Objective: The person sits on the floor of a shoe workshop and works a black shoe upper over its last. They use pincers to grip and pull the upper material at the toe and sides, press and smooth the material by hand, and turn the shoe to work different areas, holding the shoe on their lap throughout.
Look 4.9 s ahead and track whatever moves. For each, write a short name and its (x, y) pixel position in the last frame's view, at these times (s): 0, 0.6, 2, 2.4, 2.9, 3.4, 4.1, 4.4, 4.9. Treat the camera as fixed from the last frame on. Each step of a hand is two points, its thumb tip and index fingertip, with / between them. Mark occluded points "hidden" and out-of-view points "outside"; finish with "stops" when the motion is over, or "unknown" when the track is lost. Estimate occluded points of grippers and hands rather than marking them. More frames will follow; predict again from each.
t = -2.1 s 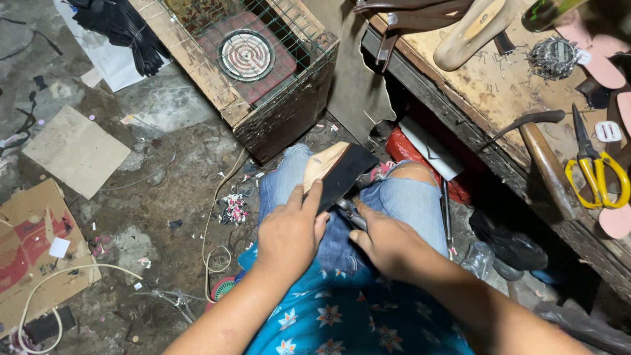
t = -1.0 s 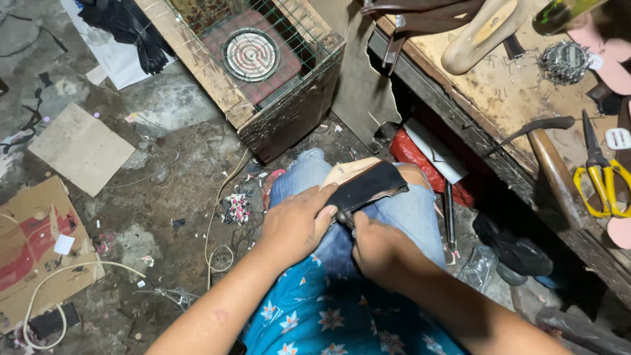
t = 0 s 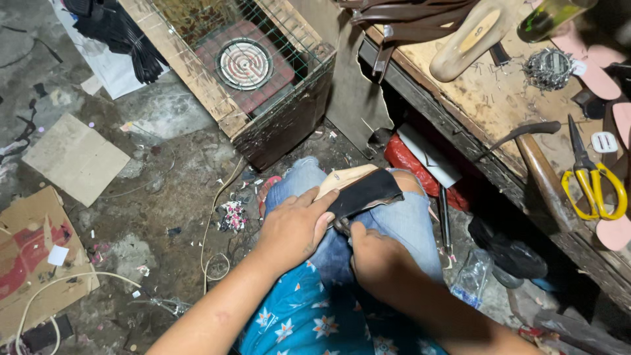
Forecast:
black shoe upper on wooden last: (353, 192) (353, 195) (354, 189) (355, 188) (360, 189) (339, 200) (338, 208) stops
metal lasting pincers: (345, 229) (357, 232) (356, 215) (360, 213) (404, 283) stops
wooden-handled cobbler's hammer: (537, 167) (537, 167) (537, 167) (537, 167) (537, 167) (536, 158) (377, 211) (374, 218) (422, 224)
left hand: (331, 217)/(335, 189) (328, 231)/(344, 199) (344, 197)/(338, 180) (350, 195)/(339, 180) (362, 196)/(336, 187) (318, 230)/(307, 200) (324, 223)/(323, 205) stops
right hand: (358, 246)/(358, 235) (354, 246)/(353, 232) (360, 232)/(365, 219) (367, 236)/(369, 224) (462, 230)/(477, 202) (513, 189)/(532, 183) (375, 234)/(381, 222) (380, 236)/(387, 225) (362, 235)/(372, 223)

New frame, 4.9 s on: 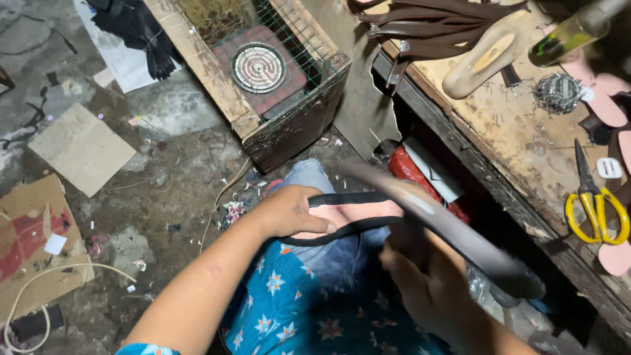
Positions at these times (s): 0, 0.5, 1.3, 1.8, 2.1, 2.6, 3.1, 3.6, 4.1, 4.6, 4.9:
black shoe upper on wooden last: (340, 214) (347, 200) (349, 197) (345, 187) (316, 211) (318, 207) (311, 189) (315, 208) (351, 227) (317, 239) (309, 240)
metal lasting pincers: (407, 295) (407, 295) (407, 295) (407, 295) (407, 295) (405, 288) (424, 305) (427, 306) hidden hidden hidden
wooden-handled cobbler's hammer: (429, 237) (404, 201) (398, 211) (540, 175) (535, 175) (543, 184) stops
left hand: (328, 231)/(327, 213) (328, 223)/(330, 186) (329, 219)/(329, 186) (296, 207)/(325, 192) (292, 208)/(335, 203) (301, 181)/(342, 182) (285, 162)/(323, 169) (289, 183)/(336, 182) (333, 231)/(361, 220) (322, 234)/(297, 158) (304, 207)/(289, 164)
right hand: (367, 244)/(377, 233) (401, 231)/(407, 203) (389, 231)/(395, 201) (533, 203)/(552, 173) (528, 201)/(548, 178) (411, 292)/(420, 283) (434, 313)/(441, 312) (434, 307)/(451, 310) (378, 255)/(401, 183) (304, 204)/(300, 175) (293, 204)/(286, 184)

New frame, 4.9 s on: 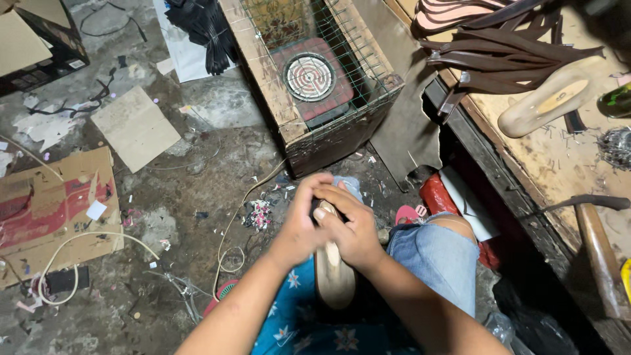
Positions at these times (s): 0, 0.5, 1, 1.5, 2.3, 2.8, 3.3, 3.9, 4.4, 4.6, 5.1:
black shoe upper on wooden last: (333, 254) (367, 264) (373, 261) (307, 236) (341, 249) (335, 249) (338, 258) (365, 257) (362, 247) (357, 248) (331, 241)
wooden-handled cobbler's hammer: (596, 242) (596, 242) (596, 242) (591, 232) (551, 306) (564, 323) (553, 217) (569, 227) stops
left hand: (335, 221)/(326, 176) (373, 238)/(374, 217) (373, 233)/(364, 204) (258, 169)/(285, 174) (350, 178)/(352, 196) (339, 170)/(337, 192) (340, 208)/(328, 191) (346, 229)/(352, 199) (342, 205)/(375, 212) (342, 194)/(363, 199) (289, 171)/(298, 182)
right hand: (323, 216)/(320, 194) (402, 247)/(397, 226) (404, 263)/(396, 238) (545, 253)/(589, 245) (435, 277)/(430, 266) (463, 277)/(435, 262) (535, 244)/(566, 225) (381, 280)/(375, 256) (379, 219)/(384, 210) (383, 220)/(377, 213) (435, 351)/(450, 334)

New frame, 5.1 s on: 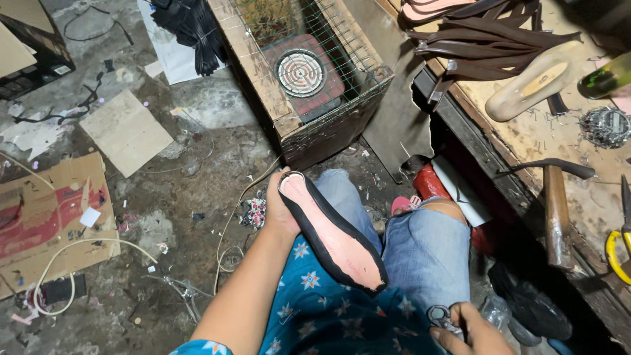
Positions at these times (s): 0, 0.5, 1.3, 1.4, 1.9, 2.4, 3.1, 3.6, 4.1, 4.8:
black shoe upper on wooden last: (330, 232) (315, 186) (328, 190) (325, 189) (314, 189) (333, 150) (245, 117) (277, 82) (277, 75) (279, 73)
metal lasting pincers: (451, 327) (356, 263) (352, 245) (345, 241) (421, 209) (554, 141) (561, 156) (571, 169) stops
left hand: (285, 166)/(295, 176) (295, 129)/(309, 135) (329, 153)/(330, 161) (325, 153)/(328, 160) (296, 162)/(314, 147) (335, 189)/(328, 156) (262, 132)/(229, 108) (270, 95)/(259, 83) (264, 87)/(250, 84) (267, 89)/(255, 78)
right hand: (436, 334)/(449, 317) (355, 282)/(335, 271) (342, 238)/(322, 246) (325, 235)/(318, 241) (410, 210)/(410, 221) (535, 146)/(577, 141) (546, 166)/(579, 171) (557, 178)/(588, 190) (556, 179)/(590, 183) (553, 172)/(585, 185)

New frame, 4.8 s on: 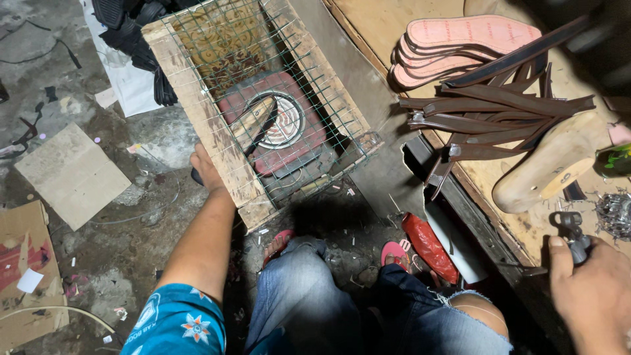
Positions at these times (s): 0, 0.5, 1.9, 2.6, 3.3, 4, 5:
black shoe upper on wooden last: (248, 125) (196, 205) outside outside outside outside outside
metal lasting pincers: (575, 242) (573, 235) outside outside outside outside outside
left hand: (235, 145)/(220, 132) (222, 207)/(199, 195) (300, 329)/(310, 307) outside/(318, 338) outside/(325, 346) outside/(296, 343) outside/(305, 348)
right hand: (557, 242)/(591, 256) (550, 236)/(584, 256) outside outside outside outside outside

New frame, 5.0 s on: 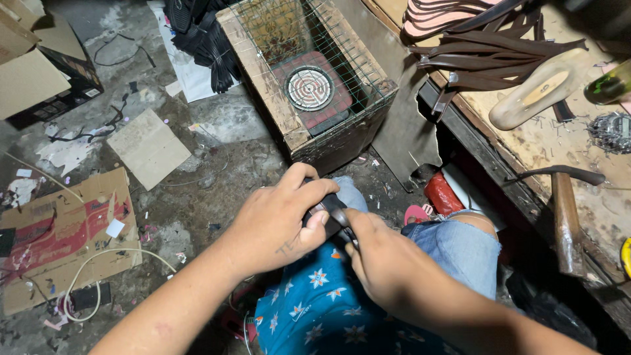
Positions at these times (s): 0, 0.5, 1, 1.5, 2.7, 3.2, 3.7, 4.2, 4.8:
black shoe upper on wooden last: (327, 210) (329, 207) (331, 210) (324, 212) (309, 208) (302, 202) (307, 206) (308, 208) (364, 216)
metal lasting pincers: (347, 235) (344, 219) (348, 232) (334, 232) (317, 228) (308, 241) (322, 244) (313, 242) (422, 305)
left hand: (322, 220)/(331, 189) (320, 209)/(332, 179) (330, 219)/(340, 189) (318, 220)/(323, 194) (300, 213)/(302, 192) (285, 193)/(287, 178) (296, 205)/(298, 187) (298, 211)/(297, 191) (315, 202)/(322, 193)
right hand: (349, 249)/(348, 215) (369, 229)/(358, 196) (358, 249)/(359, 233) (344, 248)/(347, 234) (311, 245)/(325, 233) (304, 247)/(290, 227) (314, 238)/(297, 240) (299, 252)/(301, 255) (425, 329)/(410, 298)

